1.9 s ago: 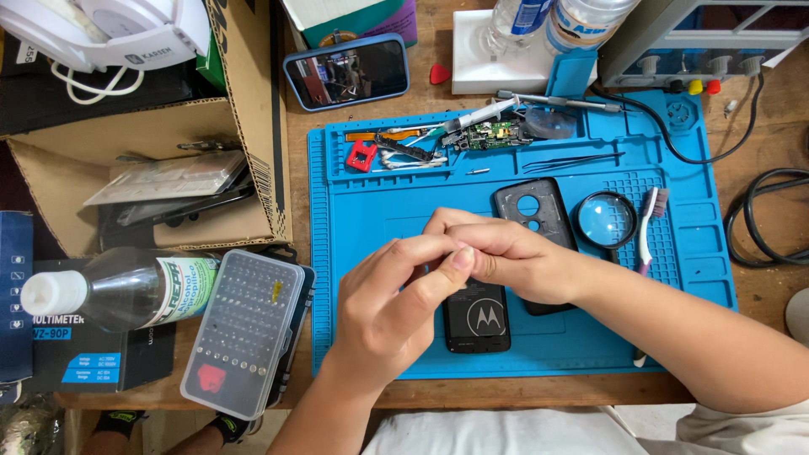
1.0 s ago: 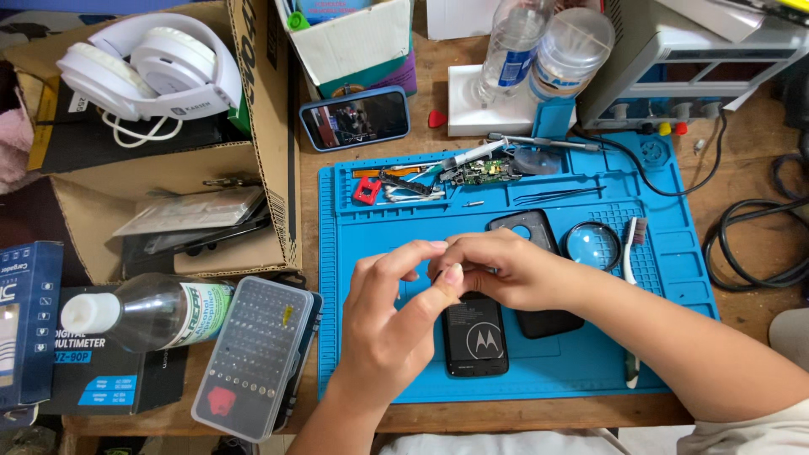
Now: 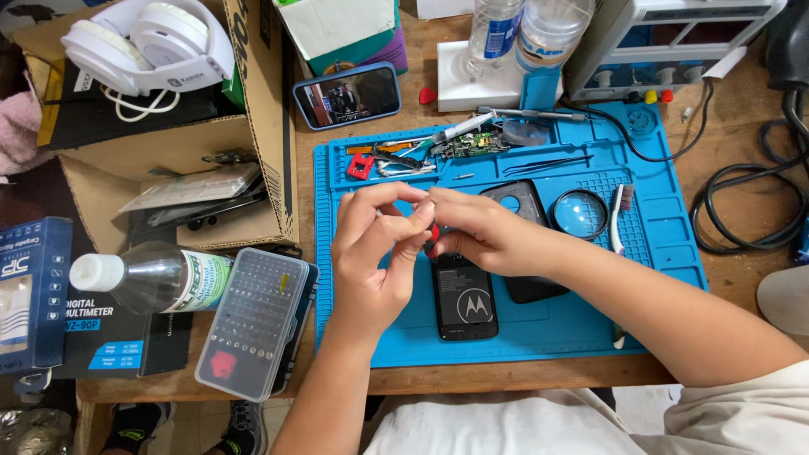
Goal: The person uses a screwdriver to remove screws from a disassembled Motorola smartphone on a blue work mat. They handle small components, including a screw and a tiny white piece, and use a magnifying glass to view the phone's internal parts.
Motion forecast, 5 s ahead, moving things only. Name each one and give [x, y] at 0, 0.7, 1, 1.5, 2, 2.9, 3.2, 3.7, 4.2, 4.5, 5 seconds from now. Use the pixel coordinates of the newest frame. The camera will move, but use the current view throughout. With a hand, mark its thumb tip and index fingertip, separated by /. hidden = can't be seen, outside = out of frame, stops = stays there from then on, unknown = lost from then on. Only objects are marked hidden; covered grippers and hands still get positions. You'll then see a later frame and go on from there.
red and black screwdriver: [432, 234] [428, 237] [437, 247] [449, 260] [479, 287] [482, 288] [480, 289] [468, 190] [516, 150] [517, 154] [483, 183]
left hand: [425, 221]/[441, 215] [432, 246]/[444, 239] [445, 259]/[450, 252] [461, 271]/[464, 261] [487, 285]/[494, 296] [489, 289]/[501, 300] [487, 289]/[497, 300] [415, 227]/[412, 187] [454, 301]/[441, 202] [446, 306]/[444, 220] [447, 239]/[447, 238]
right hand: [435, 245]/[414, 239] [421, 272]/[409, 232] [433, 262]/[429, 250] [472, 283]/[428, 283] [449, 322]/[465, 313] [454, 320]/[461, 311] [448, 315]/[457, 305] [446, 202]/[448, 203] [519, 108]/[519, 123] [528, 104]/[518, 120] [498, 151]/[489, 152]

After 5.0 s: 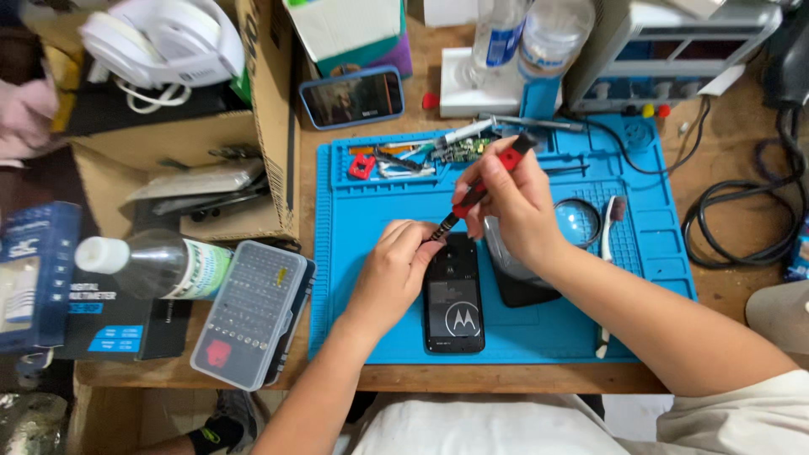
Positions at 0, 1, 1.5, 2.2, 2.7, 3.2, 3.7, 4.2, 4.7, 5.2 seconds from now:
red and black screwdriver: [478, 190] [555, 137] [551, 141] [535, 135] [533, 139] [473, 183] [444, 221] [447, 224] [443, 228] hidden
left hand: [440, 243]/[441, 241] [463, 188]/[458, 185] [464, 188]/[454, 189] [461, 169]/[459, 173] [491, 190]/[475, 153] [404, 170]/[416, 121] [426, 242]/[448, 209] [430, 237]/[446, 210] [426, 227]/[437, 215] [440, 207]/[436, 216]
right hand: [492, 160]/[484, 160] [590, 89]/[575, 97] [578, 94]/[564, 103] [563, 104]/[556, 107] [561, 108]/[548, 101] [460, 205]/[464, 153] [445, 262]/[440, 228] [449, 266]/[443, 237] [450, 265]/[452, 248] [453, 257]/[437, 254]

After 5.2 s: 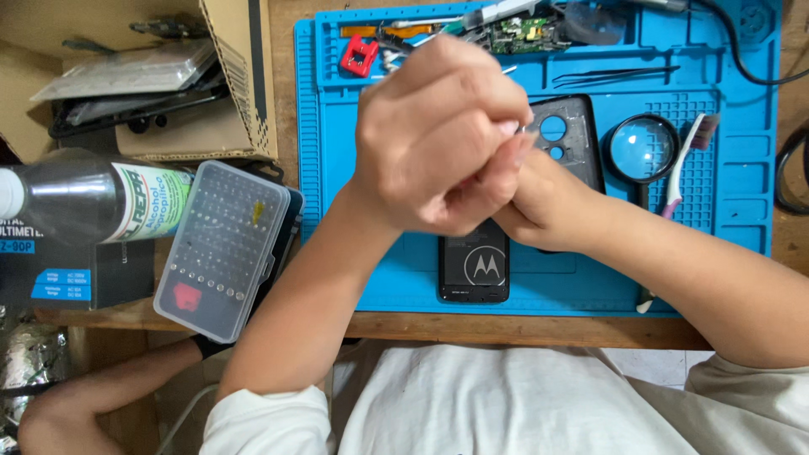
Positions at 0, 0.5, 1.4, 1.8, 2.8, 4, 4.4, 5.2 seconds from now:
left hand: [520, 133]/[496, 145] [495, 179]/[473, 167] [513, 227]/[499, 194] [532, 268]/[506, 230] [534, 267]/[516, 222] [493, 218]/[518, 192] [493, 215]/[520, 193] [497, 207]/[516, 195]
right hand: [485, 189]/[464, 185] [475, 200]/[454, 171] [491, 236]/[455, 209] [475, 229]/[445, 217] [465, 211]/[458, 232] [459, 196]/[418, 207] [465, 224]/[458, 206] [472, 209]/[440, 217]

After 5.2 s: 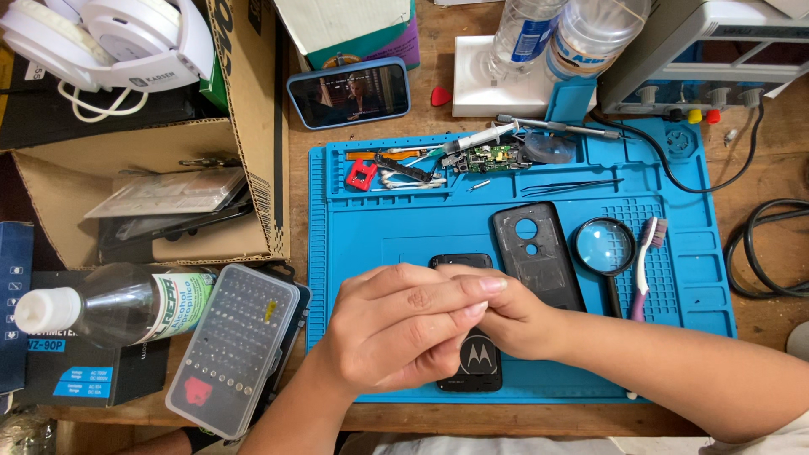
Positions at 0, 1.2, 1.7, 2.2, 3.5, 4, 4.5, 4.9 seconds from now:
left hand: [465, 316]/[481, 304] [461, 321]/[483, 309] [455, 316]/[465, 298] [458, 317]/[472, 300] [462, 316]/[475, 298] [469, 318]/[493, 313] [473, 325]/[494, 307] [470, 327]/[492, 315]
right hand: [455, 306]/[430, 312] [462, 314]/[430, 300] [463, 300]/[454, 266] [456, 307]/[450, 264] [465, 303]/[440, 273] [470, 318]/[445, 322] [460, 316]/[454, 300] [452, 307]/[447, 317]

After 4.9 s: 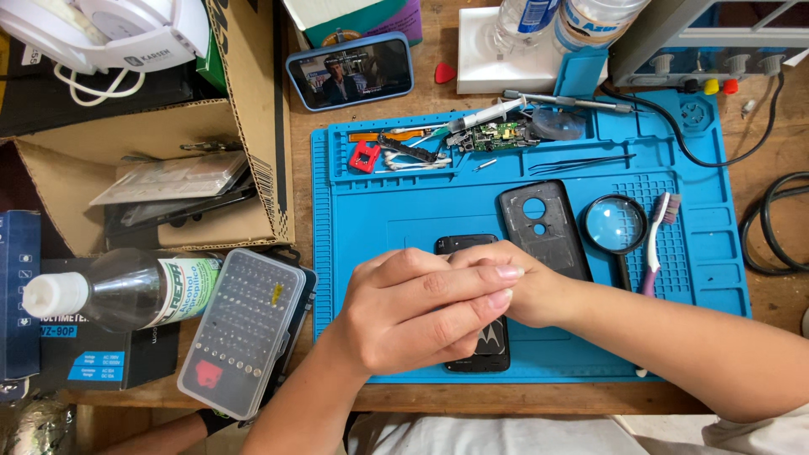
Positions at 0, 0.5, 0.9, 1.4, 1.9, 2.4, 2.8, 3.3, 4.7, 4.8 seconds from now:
left hand: [478, 308]/[501, 296] [485, 314]/[506, 290] [484, 314]/[505, 292] [487, 307]/[504, 294] [480, 301]/[498, 289] [472, 300]/[495, 289] [477, 306]/[496, 287] [415, 273]/[404, 265] [478, 306]/[494, 300] [477, 302]/[493, 300]
right hand: [459, 289]/[454, 300] [460, 291]/[459, 291] [468, 306]/[454, 280] [457, 291]/[461, 298] [454, 289]/[467, 300] [451, 300]/[452, 284] [452, 300]/[449, 288] [467, 261]/[435, 286] [469, 205]/[432, 266] [464, 200]/[431, 259]

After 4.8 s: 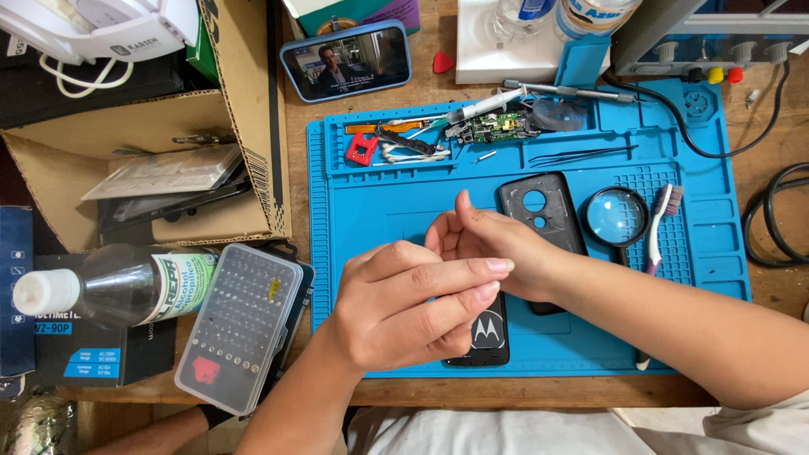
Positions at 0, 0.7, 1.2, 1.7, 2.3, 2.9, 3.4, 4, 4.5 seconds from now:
left hand: [475, 294]/[491, 292] [472, 299]/[488, 293] [474, 299]/[487, 293] [473, 304]/[487, 293] [475, 280]/[484, 268] [468, 273]/[485, 254] [469, 280]/[484, 259] [472, 277]/[491, 260] [461, 249]/[469, 228]
right hand: [462, 190]/[429, 252] [465, 178]/[409, 220] [470, 174]/[409, 214] [472, 172]/[411, 213] [469, 227]/[434, 235] [473, 260]/[466, 252] [476, 290]/[459, 264] [463, 259]/[444, 253] [450, 277]/[453, 263]

